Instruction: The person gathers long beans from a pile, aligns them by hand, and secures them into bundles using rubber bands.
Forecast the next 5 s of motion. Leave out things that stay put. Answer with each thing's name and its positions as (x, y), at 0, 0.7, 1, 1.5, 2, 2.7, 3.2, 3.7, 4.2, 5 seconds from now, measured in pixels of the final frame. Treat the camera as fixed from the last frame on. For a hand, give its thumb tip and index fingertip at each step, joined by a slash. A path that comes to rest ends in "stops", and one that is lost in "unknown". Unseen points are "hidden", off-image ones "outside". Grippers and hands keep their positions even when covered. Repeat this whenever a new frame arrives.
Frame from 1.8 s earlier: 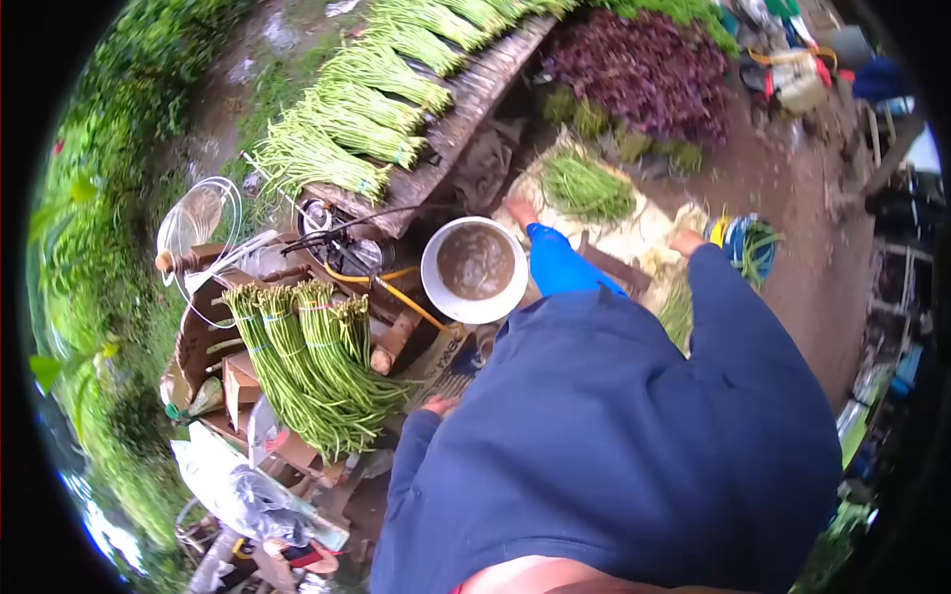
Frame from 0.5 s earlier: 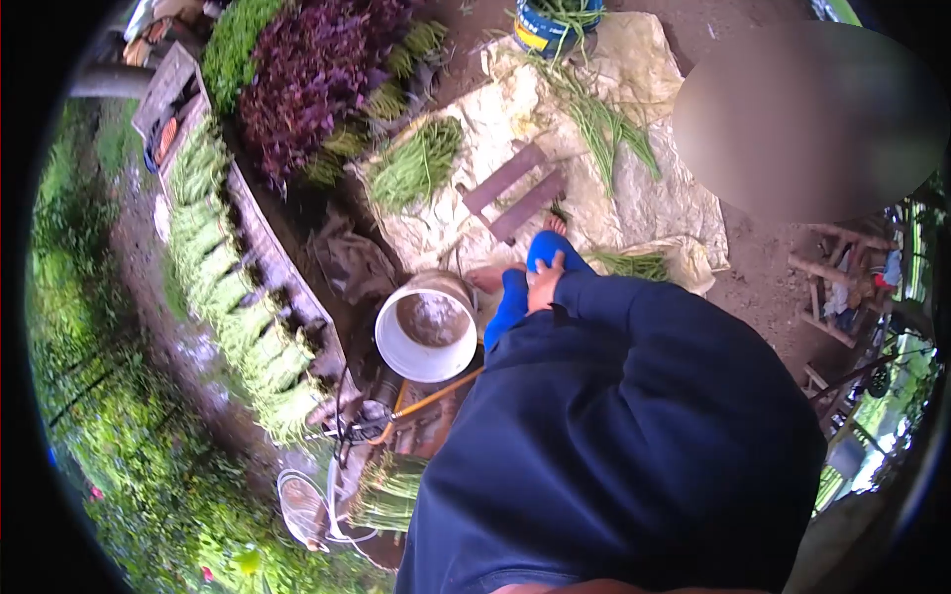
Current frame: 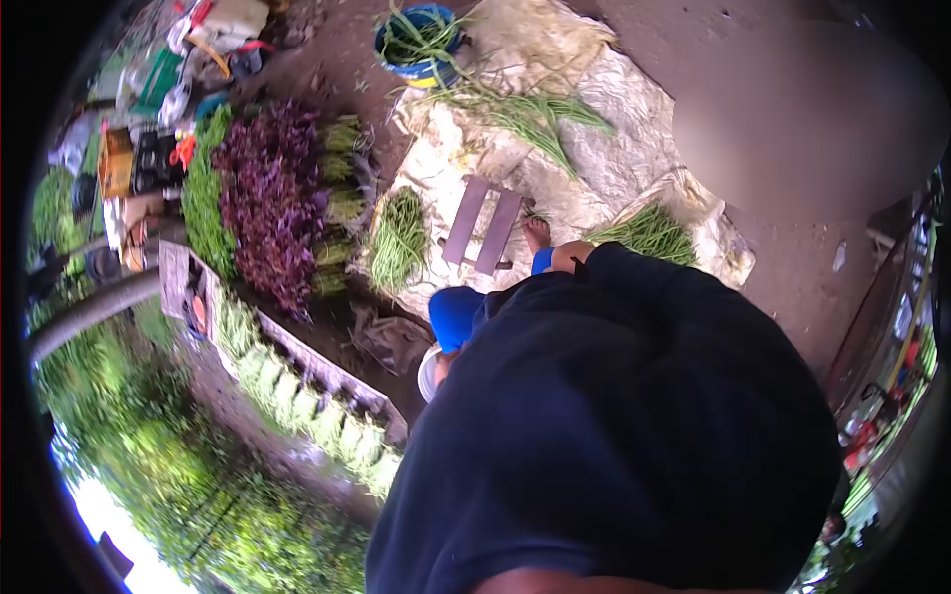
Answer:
tied bundle of long beans: (565, 110) (565, 110) (565, 110) (565, 110) (595, 121) (621, 153) (615, 168) stops
tied bundle of long beans: (538, 137) (538, 137) (538, 137) (538, 137) (549, 145) (607, 159) stops
left hand: (462, 353)/(456, 360) (494, 150)/(472, 150) (465, 131)/(451, 123) (569, 137)/(570, 125) (591, 127)/(604, 114) (606, 147)/(615, 137) (582, 169)/(588, 159) (618, 181)/(620, 179) (769, 287)/(775, 290) (680, 240)/(685, 241)
right hand: (544, 272)/(552, 264) (584, 218)/(587, 223) (554, 223)/(566, 230) (577, 239)/(579, 242) (569, 165)/(561, 171) (648, 223)/(660, 237) (544, 340)/(547, 342) (570, 347)/(571, 348) (561, 466)/(565, 467) (604, 412)/(605, 417)

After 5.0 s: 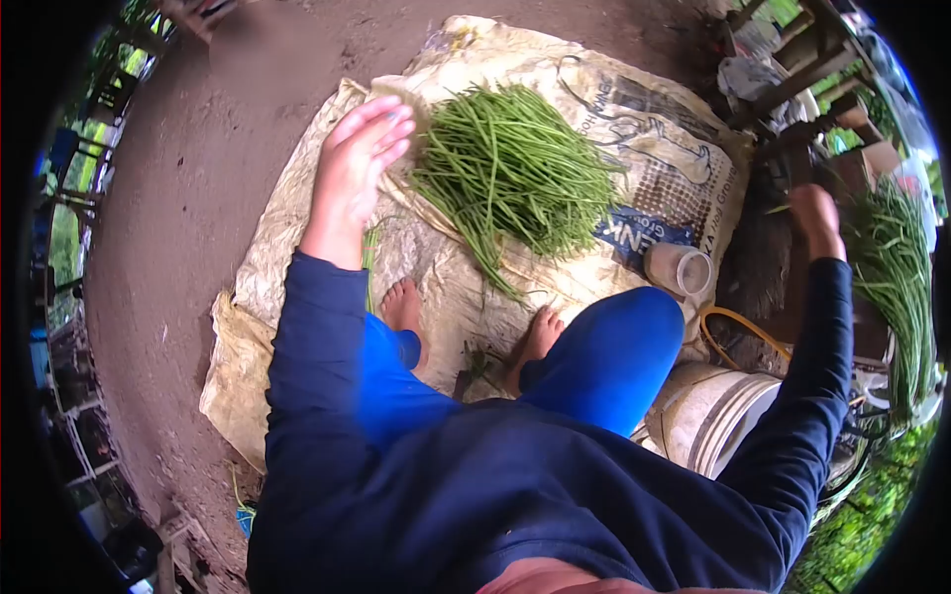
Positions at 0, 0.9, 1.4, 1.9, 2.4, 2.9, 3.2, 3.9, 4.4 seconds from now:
bunch of long beans: hidden (514, 109) (461, 91) (443, 208) (478, 212) (464, 211) (464, 211) (452, 215) (453, 221)
left hand: (387, 117)/(392, 104) (339, 124)/(339, 107) (436, 127)/(453, 147) (467, 223)/(474, 210) (434, 172)/(446, 146) (421, 161)/(414, 143) (413, 173)/(406, 148) (416, 152)/(422, 144) (438, 152)/(439, 160)
right hand: (792, 194)/(795, 188) (525, 128)/(531, 118) (498, 144)/(510, 124) (458, 210)/(454, 196) (459, 176)/(447, 177) (438, 188)/(438, 170) (440, 189)/(443, 175) (441, 189)/(439, 183) (443, 187)/(443, 187)

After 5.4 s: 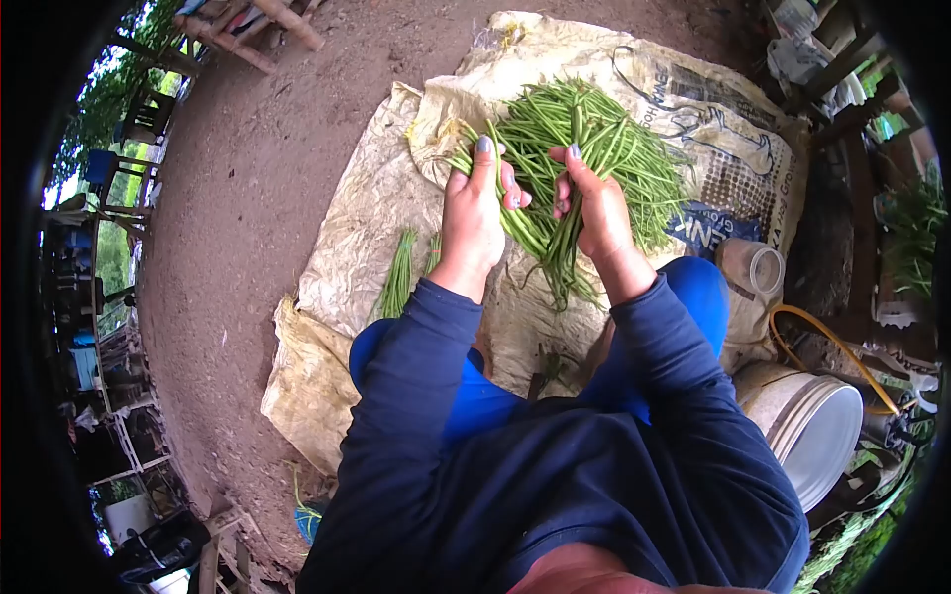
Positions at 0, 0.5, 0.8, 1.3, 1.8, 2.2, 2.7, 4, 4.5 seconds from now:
bunch of long beans: (547, 220) (534, 221) (538, 219) (536, 215) (537, 216) (540, 220) (537, 220) (509, 224) (518, 234)
left hand: (485, 141)/(507, 146) (499, 146)/(504, 144) (493, 143)/(509, 154) (530, 162)/(533, 166) (509, 147)/(524, 161) (534, 167)/(537, 169) (516, 154)/(527, 171) (502, 149)/(501, 137) (516, 168)/(521, 164)
right hand: (569, 155)/(557, 164) (541, 175)/(534, 185) (554, 166)/(545, 167) (541, 176)/(534, 178) (554, 161)/(544, 161) (554, 164)/(540, 167) (549, 172)/(546, 165) (541, 174)/(535, 197) (533, 181)/(526, 190)

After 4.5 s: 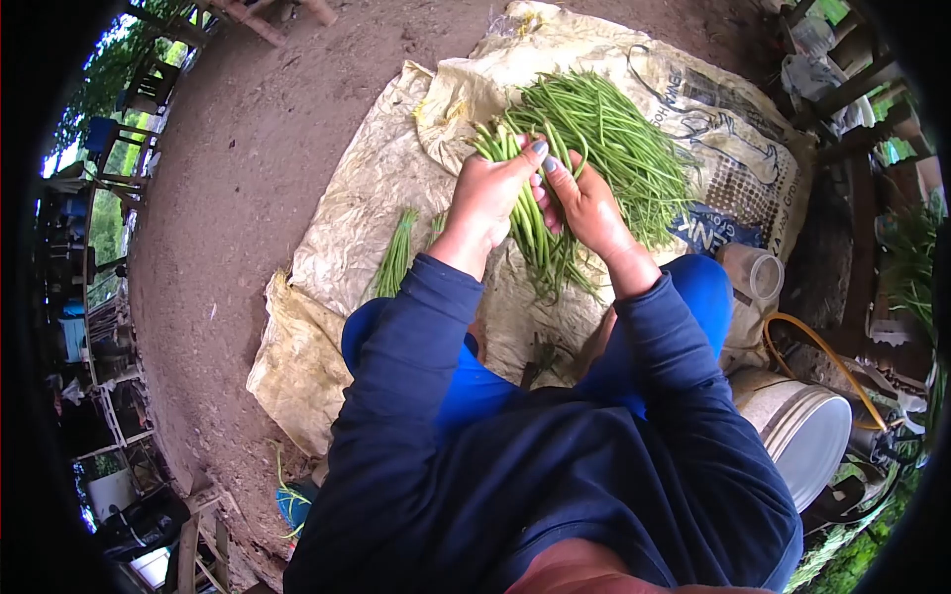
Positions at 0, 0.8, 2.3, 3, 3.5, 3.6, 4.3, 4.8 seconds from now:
bunch of long beans: (532, 215) (527, 222) (519, 243) (487, 292) (475, 288) (461, 269) (414, 254) (536, 220)
left hand: (538, 147)/(541, 145) (543, 156)/(546, 167) (556, 212)/(559, 203) (526, 225)/(534, 217) (512, 228)/(528, 222) (469, 191)/(484, 191) (382, 169)/(393, 213) (529, 152)/(521, 187)
right hand: (551, 163)/(543, 172) (549, 170)/(542, 190) (549, 104)/(530, 73) (422, 234)/(438, 205) (459, 198)/(455, 193) (435, 200)/(422, 160) (670, 199)/(677, 194) (739, 268)/(740, 269)

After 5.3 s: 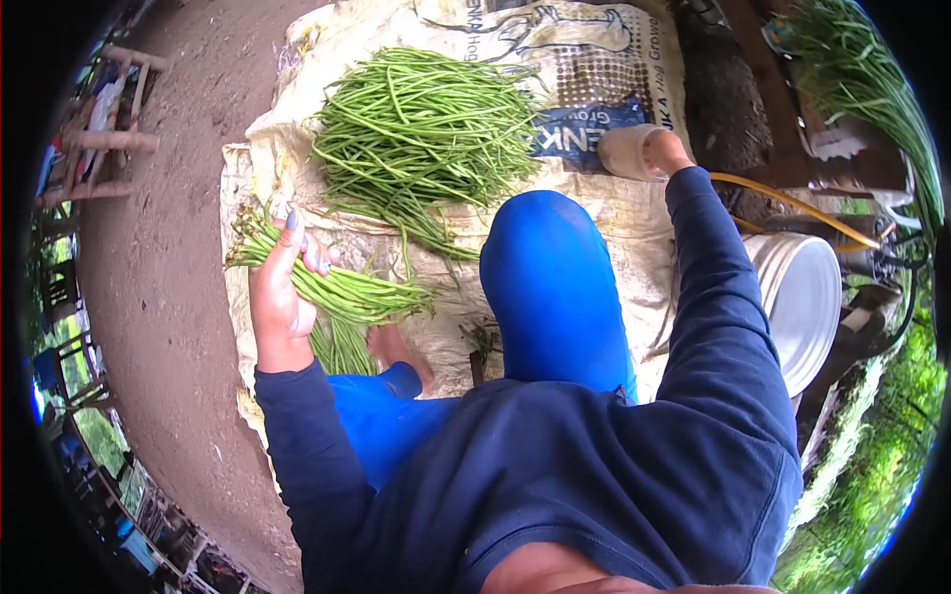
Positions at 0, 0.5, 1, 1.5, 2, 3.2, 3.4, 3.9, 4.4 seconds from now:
bunch of long beans: (330, 282) (334, 264) (384, 240) (452, 210) (348, 214) (407, 239) (434, 283) (420, 218) (322, 168)
orange rubber band: hidden (673, 151) (599, 163) (462, 198) (283, 269) hidden hidden (296, 344) (195, 450)
left hand: (287, 216)/(297, 243) (277, 259)/(289, 291) (350, 282)/(347, 302) (393, 330)/(379, 295) (231, 322)/(235, 310) (266, 311)/(315, 274) (344, 329)/(324, 274) (282, 336)/(331, 320) (261, 389)/(239, 327)
right hand: (638, 154)/(638, 155) (667, 149)/(669, 149) (550, 128)/(512, 55) (404, 352)/(324, 277) (354, 196)/(341, 198) (294, 274)/(268, 210) (307, 448)/(228, 408) (302, 267)/(267, 240) (105, 393)/(91, 363)

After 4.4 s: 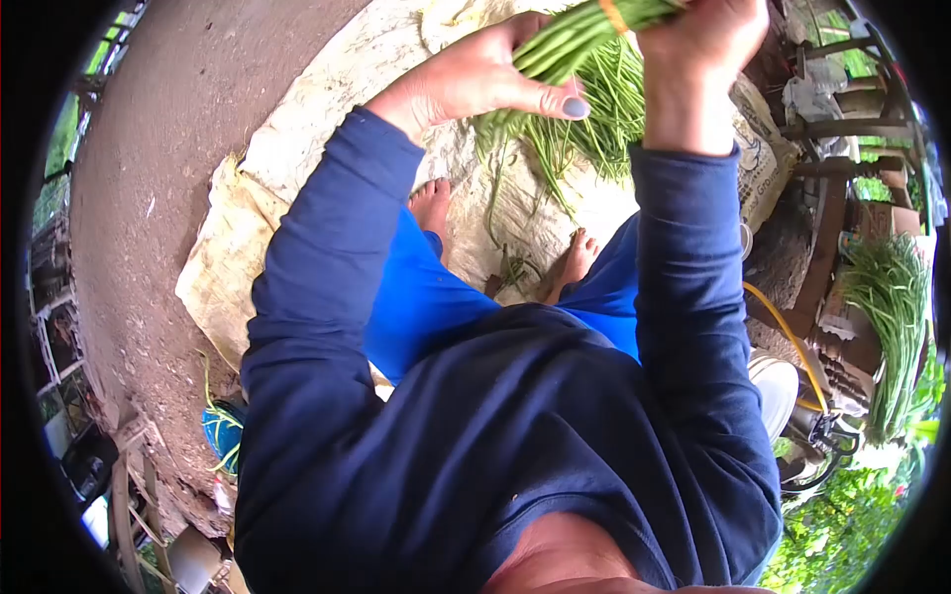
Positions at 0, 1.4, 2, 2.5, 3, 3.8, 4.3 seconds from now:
bunch of long beans: (572, 45) (347, 177) stops
orange rubber band: (612, 15) (381, 110) stops
single long bean: hidden hidden hidden outside (622, 46) hidden hidden
left hand: (574, 82)/(577, 40) (576, 53)/(567, 29) (571, 84)/(565, 67) (612, 153)/(599, 136) (559, 71)/(544, 55) (599, 118)/(592, 97) (606, 127)/(593, 116)
right hand: outside (622, 70)/(620, 72) (685, 74)/(685, 77) outside (603, 44)/(616, 6) (594, 80)/(610, 43) (626, 68)/(633, 67)

